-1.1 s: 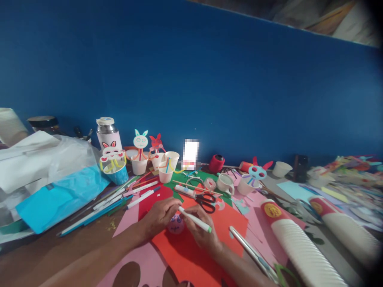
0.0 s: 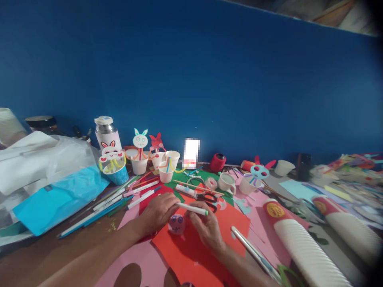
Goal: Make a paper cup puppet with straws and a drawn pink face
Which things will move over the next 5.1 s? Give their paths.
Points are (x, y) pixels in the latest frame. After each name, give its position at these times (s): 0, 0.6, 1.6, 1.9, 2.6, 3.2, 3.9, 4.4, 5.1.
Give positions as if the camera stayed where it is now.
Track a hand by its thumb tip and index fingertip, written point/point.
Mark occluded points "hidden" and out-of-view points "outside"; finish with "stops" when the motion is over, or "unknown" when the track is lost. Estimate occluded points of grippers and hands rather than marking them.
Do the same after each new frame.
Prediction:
white marker with green cap: (190, 208) (173, 193) (171, 195) (172, 196) (172, 196) (168, 195) stops
pink paper face: (177, 223) (177, 223) (177, 223) (177, 225) (178, 222) (180, 219) (179, 210) stops
left hand: (179, 205)/(180, 208) (165, 192)/(170, 192) (165, 193)/(170, 194) (171, 200)/(175, 203) (173, 202)/(175, 205) (176, 214)/(174, 218) (177, 204)/(171, 210) stops
right hand: (192, 212)/(190, 209) (200, 197)/(199, 197) (178, 239)/(178, 212) (178, 239)/(178, 212) (179, 231)/(180, 209) (184, 223)/(185, 206) (190, 211)/(191, 200) stops

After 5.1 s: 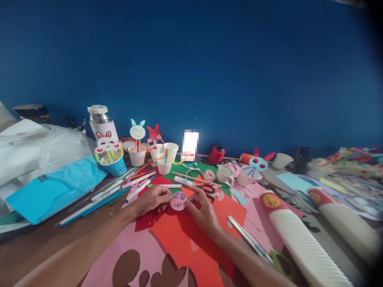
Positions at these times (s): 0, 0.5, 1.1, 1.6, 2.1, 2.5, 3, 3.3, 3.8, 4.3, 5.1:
left hand: (176, 195)/(170, 202) (175, 196)/(169, 204) (174, 197)/(170, 203) (175, 197)/(170, 204) (174, 197)/(170, 205) (176, 198)/(171, 204) (176, 198)/(170, 204) (176, 198)/(170, 204) (175, 197)/(170, 204) (176, 198)/(173, 204) (158, 170)/(161, 166)
right hand: (188, 201)/(189, 190) (189, 201)/(189, 191) (191, 200)/(189, 191) (189, 201)/(188, 192) (188, 202)/(187, 192) (189, 201)/(188, 191) (190, 199)/(188, 194) (187, 200)/(185, 205) stops

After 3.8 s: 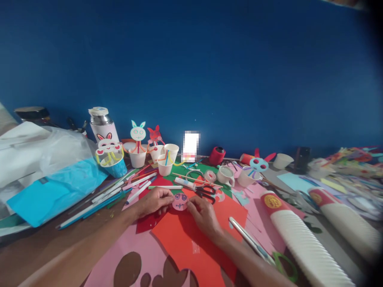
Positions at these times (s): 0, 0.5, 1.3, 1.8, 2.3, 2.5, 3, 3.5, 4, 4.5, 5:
pink paper face: (180, 202) (180, 201) (179, 202) (178, 203) (181, 201) (185, 196) (188, 195) (192, 193) (195, 190) (188, 192) (193, 191)
white paper cup with straws: (165, 167) (165, 167) (165, 167) (165, 168) (170, 179) (173, 187) (173, 199) (170, 198) (173, 205) (163, 190) (177, 210)
left hand: (176, 198)/(171, 205) (177, 199)/(174, 206) (159, 171)/(162, 168) (158, 168)/(161, 166) (165, 173)/(166, 175) (169, 177)/(168, 179) (169, 185)/(169, 187) (166, 183)/(167, 186) (169, 188)/(169, 192) (157, 175)/(158, 179) (172, 193)/(172, 196)
right hand: (189, 202)/(187, 208) (188, 202)/(185, 207) (188, 202)/(187, 209) (187, 203)/(186, 210) (191, 202)/(189, 208) (193, 199)/(193, 205) (196, 197)/(195, 204) (200, 195)/(199, 201) (202, 192)/(201, 199) (195, 195)/(195, 202) (199, 191)/(198, 195)

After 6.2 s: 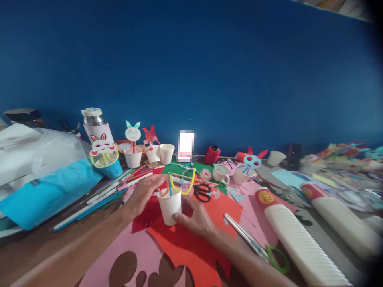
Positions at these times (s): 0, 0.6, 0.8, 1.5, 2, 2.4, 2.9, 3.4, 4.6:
white paper cup with straws: (171, 207) (169, 210) (166, 210) (159, 196) (156, 202) (158, 216) (162, 220) (164, 223) (135, 235)
left hand: (165, 176)/(170, 178) (171, 184)/(171, 187) (170, 182)/(168, 187) (160, 174)/(158, 175) (162, 176)/(160, 179) (170, 187)/(167, 190) (173, 189)/(172, 192) (175, 192)/(175, 196) (145, 194)/(146, 201)
right hand: (175, 215)/(175, 200) (172, 219)/(174, 201) (172, 218)/(173, 200) (190, 197)/(188, 200) (209, 181)/(206, 183) (207, 189)/(204, 192) (219, 183)/(217, 185) (217, 187)/(216, 189) (191, 202)/(190, 205)

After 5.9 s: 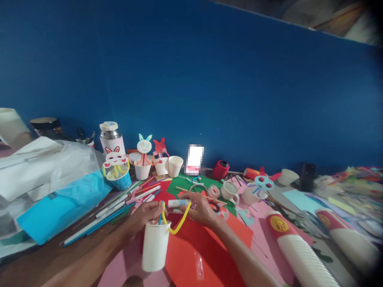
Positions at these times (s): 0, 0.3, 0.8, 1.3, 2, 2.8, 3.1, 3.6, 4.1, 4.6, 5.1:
white paper cup with straws: (156, 246) (154, 253) (156, 250) (159, 251) (155, 251) (152, 261) (148, 252) (144, 251) (120, 240) (96, 225) (101, 223)
white glue stick: (179, 204) (176, 210) (177, 206) (184, 191) (170, 205) (189, 222) (188, 217) (191, 212) (191, 212) (190, 213) (171, 220)
left hand: (166, 207)/(166, 214) (168, 214)/(167, 220) (167, 214)/(169, 222) (169, 225)/(172, 236) (164, 217)/(166, 226) (165, 216)/(165, 228) (159, 211)/(159, 219) (158, 210)/(160, 216) (134, 202)/(135, 203) (101, 192)/(106, 194) (106, 193)/(112, 195)
right hand: (183, 207)/(180, 202) (181, 215)/(179, 210) (178, 209)/(179, 206) (187, 194)/(187, 191) (178, 209)/(175, 204) (196, 224)/(194, 218) (196, 220)/(194, 215) (213, 207)/(210, 205) (214, 210)/(213, 212) (199, 216)/(198, 213) (186, 227)/(184, 220)

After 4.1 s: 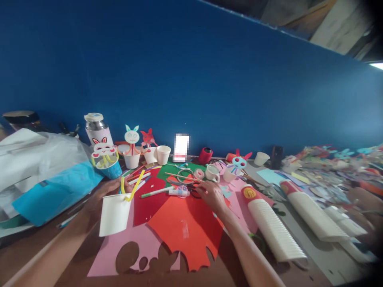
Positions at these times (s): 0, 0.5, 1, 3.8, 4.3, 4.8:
white paper cup with straws: (115, 214) (91, 204) (96, 204) hidden hidden (115, 212)
white glue stick: (179, 192) (177, 192) (161, 199) stops
sleeved stack of paper cups: (270, 224) (270, 224) (270, 224) (224, 201) (226, 202) (231, 201)
thin tape roll: (300, 262) (300, 262) (300, 262) (196, 189) (164, 187) (164, 187)
left hand: (125, 184)/(126, 186) (92, 177)/(98, 178) (98, 179)/(104, 180) unknown
right hand: (198, 187)/(197, 189) (185, 194)/(184, 192) (174, 204)/(172, 199) (207, 201)/(203, 202) (189, 193)/(191, 180) (221, 201)/(220, 185)

